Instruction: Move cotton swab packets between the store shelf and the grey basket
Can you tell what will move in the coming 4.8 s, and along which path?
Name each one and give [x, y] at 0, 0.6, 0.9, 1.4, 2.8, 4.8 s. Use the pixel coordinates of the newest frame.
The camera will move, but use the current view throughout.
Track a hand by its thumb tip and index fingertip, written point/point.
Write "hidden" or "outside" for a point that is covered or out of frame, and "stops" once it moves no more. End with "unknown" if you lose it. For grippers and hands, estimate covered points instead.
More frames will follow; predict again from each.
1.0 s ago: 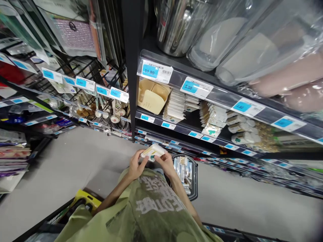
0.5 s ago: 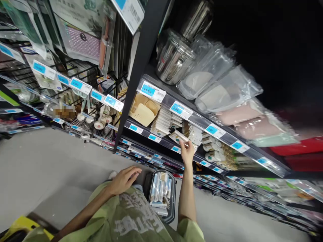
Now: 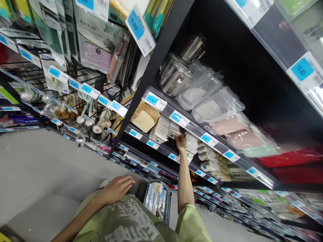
left hand: [130, 184]/[136, 184] [131, 186]/[137, 187] [131, 185]/[136, 186] [142, 190]/[143, 191] [190, 222]/[187, 224] [146, 206]/[144, 210]
right hand: [175, 134]/[178, 138] [174, 138]/[179, 136] [178, 152]/[178, 150] [152, 181]/[151, 181] [175, 218]/[174, 216] [160, 187]/[159, 186]

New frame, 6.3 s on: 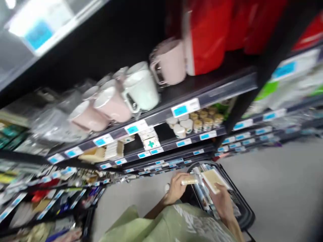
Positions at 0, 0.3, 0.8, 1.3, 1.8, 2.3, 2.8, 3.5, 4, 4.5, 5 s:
cotton swab packet: [189, 182] [155, 169] [143, 164] [141, 164] [142, 169] [135, 166] [129, 146] [126, 147] [126, 144] stops
cotton swab packet: [213, 180] [201, 182] [166, 169] [156, 167] [146, 165] [137, 161] [129, 143] [126, 144] [126, 141] [126, 141] hidden
left hand: [187, 181]/[190, 178] [156, 175]/[152, 166] [142, 167]/[140, 169] [142, 174]/[143, 157] [147, 177]/[145, 161] [130, 172]/[135, 163] [128, 173]/[134, 172] [131, 176]/[135, 175] [135, 179]/[139, 179] [169, 185]/[171, 186] [188, 201]/[189, 201]
right hand: [215, 183]/[213, 179] [201, 186]/[197, 173] [164, 172]/[162, 163] unknown

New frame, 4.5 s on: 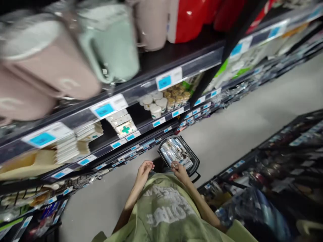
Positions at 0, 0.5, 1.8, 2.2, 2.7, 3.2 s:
cotton swab packet with green cross: hidden hidden [174, 145] [174, 156] [176, 159] [170, 156]
left hand: [152, 164]/[153, 164] [166, 171]/[166, 170] [171, 161]/[171, 161] [169, 163]/[170, 163] [173, 161]/[179, 153] [177, 161]/[173, 153]
right hand: [172, 167]/[170, 164] [189, 166]/[189, 163] [174, 146]/[175, 148] [177, 158]/[178, 158] [177, 158]/[177, 159] [179, 153]/[177, 147]

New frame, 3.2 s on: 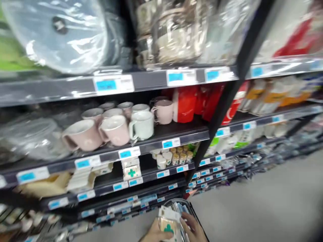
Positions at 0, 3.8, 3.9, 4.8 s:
cotton swab packet with green cross: [169, 225] [170, 236] [172, 237] hidden
left hand: [176, 235]/[174, 221] [160, 221]/[160, 218] [145, 197]/[146, 195] [134, 172]/[131, 168]
right hand: [181, 223]/[180, 213] [171, 240]/[176, 229] [174, 239]/[179, 229] unknown

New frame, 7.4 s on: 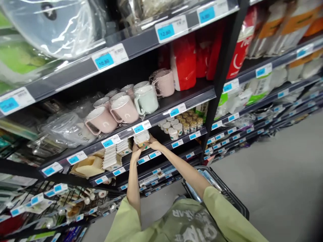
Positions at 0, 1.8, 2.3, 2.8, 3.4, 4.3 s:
left hand: [146, 143]/[141, 137] [180, 195]/[181, 192] [184, 204]/[185, 205] [185, 213]/[183, 219] [181, 212]/[179, 220] [182, 214]/[181, 223]
right hand: [142, 142]/[144, 133] [221, 211]/[222, 213] [211, 205]/[212, 201] [202, 184]/[206, 182] [201, 178]/[200, 177] [210, 180]/[209, 180]

